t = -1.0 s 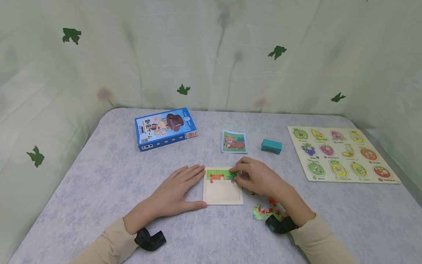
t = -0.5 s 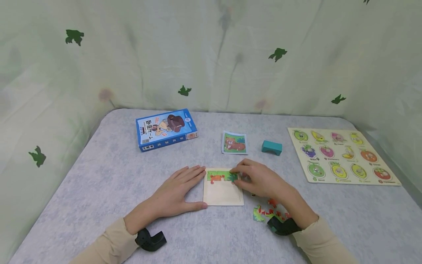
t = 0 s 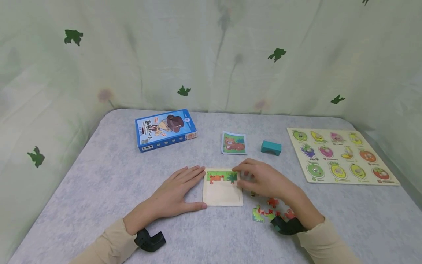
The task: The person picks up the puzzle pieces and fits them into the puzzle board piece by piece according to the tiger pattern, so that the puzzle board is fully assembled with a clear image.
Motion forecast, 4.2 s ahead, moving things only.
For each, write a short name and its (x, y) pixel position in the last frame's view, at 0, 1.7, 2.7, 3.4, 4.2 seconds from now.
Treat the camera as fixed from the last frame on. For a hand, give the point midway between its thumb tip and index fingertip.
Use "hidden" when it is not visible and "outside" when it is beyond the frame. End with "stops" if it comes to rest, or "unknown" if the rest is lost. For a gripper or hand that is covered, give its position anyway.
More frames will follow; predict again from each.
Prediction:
right hand: (229, 179) (246, 187) (250, 191) stops

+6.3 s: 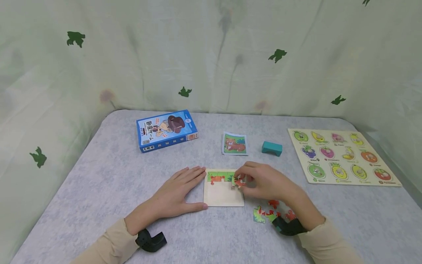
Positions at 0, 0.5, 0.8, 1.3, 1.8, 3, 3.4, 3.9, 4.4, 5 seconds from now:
jigsaw piece with tiger cheek and green edge: (238, 183) (233, 184) (229, 184) (224, 185) (218, 185) (212, 187) stops
right hand: (232, 184) (227, 185) (223, 184) (218, 186) (213, 187) (208, 188) (208, 188) (207, 189) (208, 190) (214, 181)

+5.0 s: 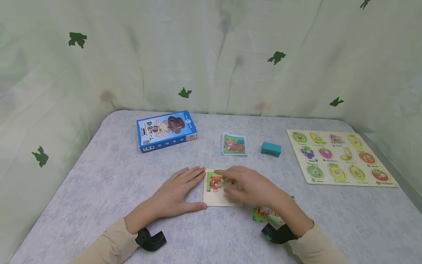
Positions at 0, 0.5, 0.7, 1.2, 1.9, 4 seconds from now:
right hand: (213, 181) (223, 178) (228, 177) (240, 177) (251, 182) (263, 197)

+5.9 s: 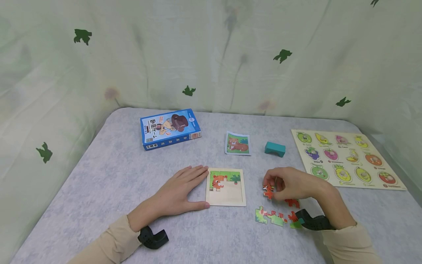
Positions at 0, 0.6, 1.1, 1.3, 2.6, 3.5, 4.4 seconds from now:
orange jigsaw piece with tiger face: (268, 191) (266, 188) (261, 185) (259, 185) (241, 186) (232, 187) (225, 188)
right hand: (264, 192) (261, 188) (255, 185) (253, 185) (236, 186) (226, 187) (220, 189)

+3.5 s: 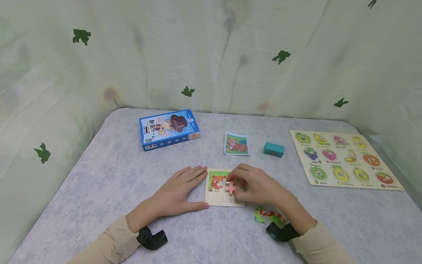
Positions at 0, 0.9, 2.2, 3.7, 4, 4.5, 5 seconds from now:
right hand: (225, 188) (219, 189) (217, 188) (225, 181) (229, 179) (237, 177) (244, 178)

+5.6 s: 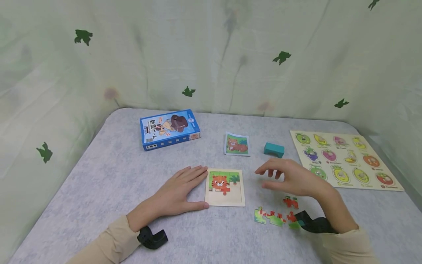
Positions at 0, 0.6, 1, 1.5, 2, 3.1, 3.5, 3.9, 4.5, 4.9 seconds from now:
orange jigsaw piece with tiger back: (291, 202) (291, 202) (291, 202) (291, 202) (291, 202) (291, 202) (290, 202) (285, 196) (274, 190) (273, 190)
right hand: (253, 180) (261, 181) (267, 183) (272, 189) (275, 194) (282, 200) (281, 201) (277, 196) (267, 189) (265, 188)

